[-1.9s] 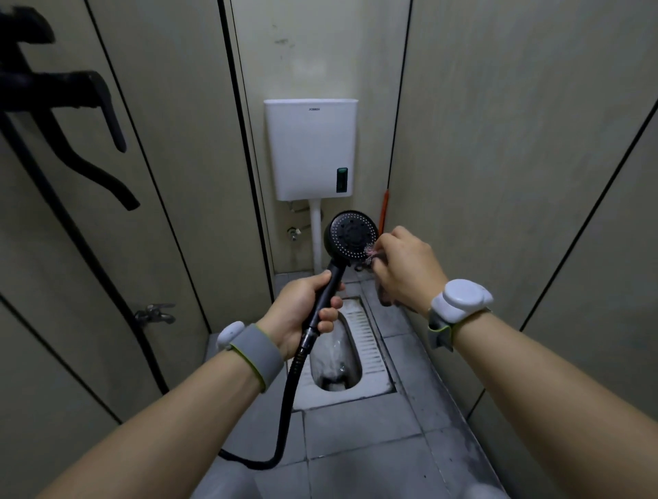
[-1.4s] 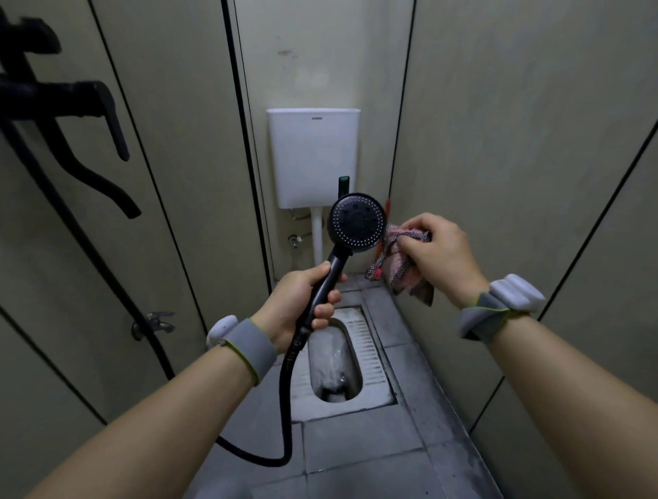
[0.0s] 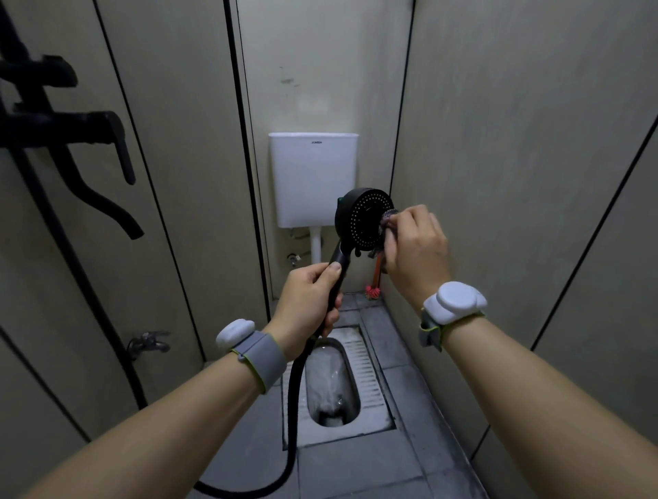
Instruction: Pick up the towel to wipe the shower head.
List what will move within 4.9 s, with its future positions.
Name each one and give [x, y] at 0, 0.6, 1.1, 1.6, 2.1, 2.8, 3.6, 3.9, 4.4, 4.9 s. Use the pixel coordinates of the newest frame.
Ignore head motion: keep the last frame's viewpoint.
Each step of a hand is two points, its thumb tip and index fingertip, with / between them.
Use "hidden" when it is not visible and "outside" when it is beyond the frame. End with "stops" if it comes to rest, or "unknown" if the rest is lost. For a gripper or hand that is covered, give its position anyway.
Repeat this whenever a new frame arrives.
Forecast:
black handheld shower head: [347, 244] [347, 246] [340, 254] [343, 205] [334, 249] [358, 288] [354, 270] [357, 264] [337, 275] [322, 244]
pink towel with gray trim: [388, 225] [368, 267] [391, 292] [411, 261] [404, 232] [380, 253] [372, 287] [362, 279] [396, 273] [351, 254]
left hand: [337, 265]/[349, 277] [337, 266]/[345, 284] [326, 272]/[339, 289] [312, 231]/[325, 222] [320, 267]/[329, 282] [348, 296]/[361, 316] [343, 289]/[353, 307] [347, 292]/[356, 309] [322, 289]/[336, 308] [307, 262]/[326, 275]
right hand: [395, 230]/[397, 228] [377, 252]/[378, 253] [383, 272]/[375, 266] [408, 240]/[399, 231] [412, 219]/[405, 208] [377, 268]/[390, 246] [380, 285]/[372, 273] [375, 280]/[358, 261] [407, 266]/[389, 254] [355, 247]/[359, 235]

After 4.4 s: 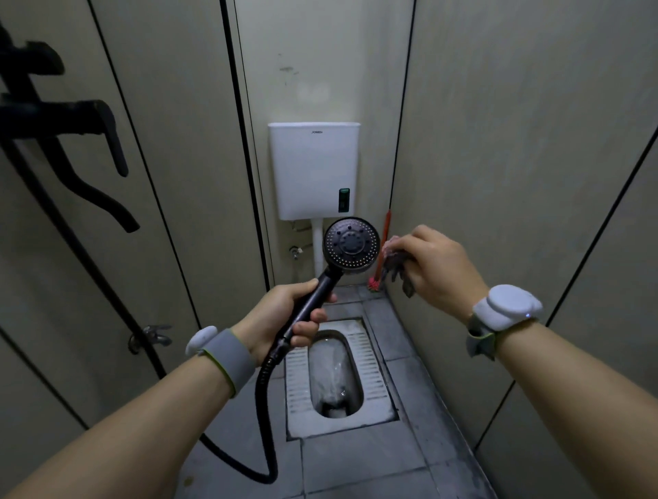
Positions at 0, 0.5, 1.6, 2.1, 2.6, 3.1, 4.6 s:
black handheld shower head: [336, 268] [320, 236] [325, 99] outside outside outside outside
pink towel with gray trim: [397, 265] [350, 246] [382, 105] outside outside outside outside
left hand: [320, 282]/[336, 301] [305, 254]/[324, 267] [308, 119]/[306, 110] outside outside outside outside
right hand: [408, 258]/[390, 245] [355, 239]/[358, 226] [386, 101]/[380, 80] outside outside outside outside

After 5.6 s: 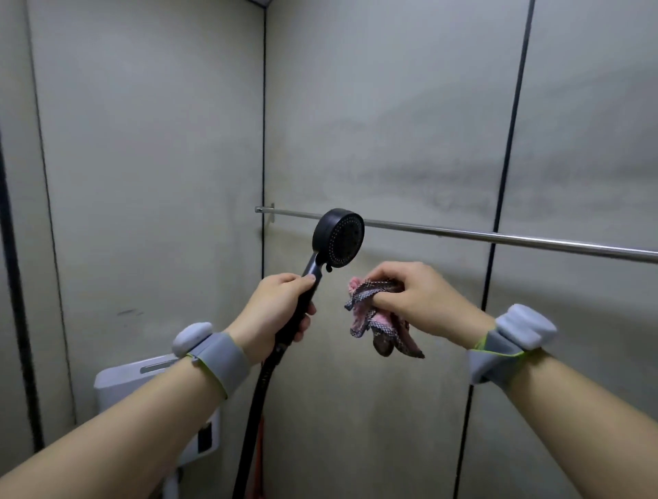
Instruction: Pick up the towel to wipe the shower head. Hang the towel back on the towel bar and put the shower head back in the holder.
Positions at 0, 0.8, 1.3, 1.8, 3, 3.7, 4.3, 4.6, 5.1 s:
black handheld shower head: [322, 257] [416, 206] [428, 207] [422, 169] [445, 170] [458, 181] [456, 182] [448, 179] [301, 264]
pink towel with gray trim: [377, 316] [486, 323] [453, 312] [509, 291] [565, 302] [553, 295] [561, 289] [564, 291] [574, 278]
left hand: [317, 278]/[317, 292] [453, 252]/[429, 251] [434, 278]/[437, 270] [431, 236]/[433, 231] [456, 223]/[451, 222] [467, 231]/[462, 232] [474, 234]/[464, 234] [465, 230]/[455, 229] [287, 308]/[274, 307]
right hand: [372, 298]/[361, 292] [459, 203]/[462, 218] [502, 180]/[492, 185] [579, 173]/[571, 171] [554, 223]/[528, 220] [587, 242]/[582, 243] [644, 277]/[638, 271] [642, 230]/[623, 222] [334, 235]/[352, 218]

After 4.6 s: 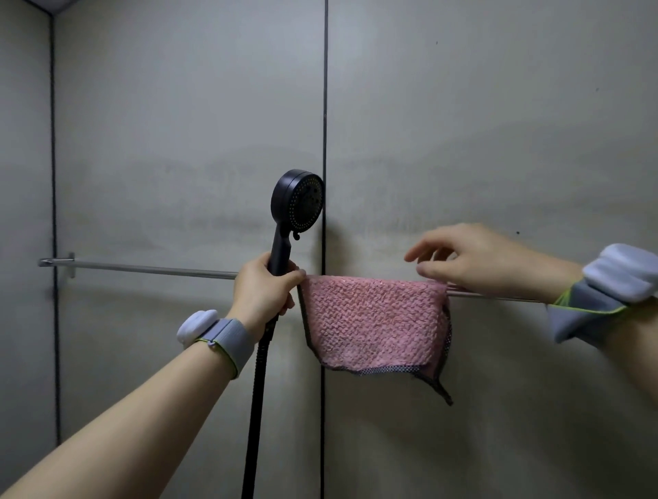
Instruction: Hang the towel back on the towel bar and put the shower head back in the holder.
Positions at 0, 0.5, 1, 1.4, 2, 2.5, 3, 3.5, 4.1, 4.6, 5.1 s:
black handheld shower head: [285, 226] [116, 336] outside outside hidden hidden hidden hidden hidden hidden hidden
left hand: [304, 274]/[296, 273] [94, 402]/[69, 406] outside unknown
right hand: [415, 268]/[405, 262] [159, 297]/[184, 272] outside outside unknown

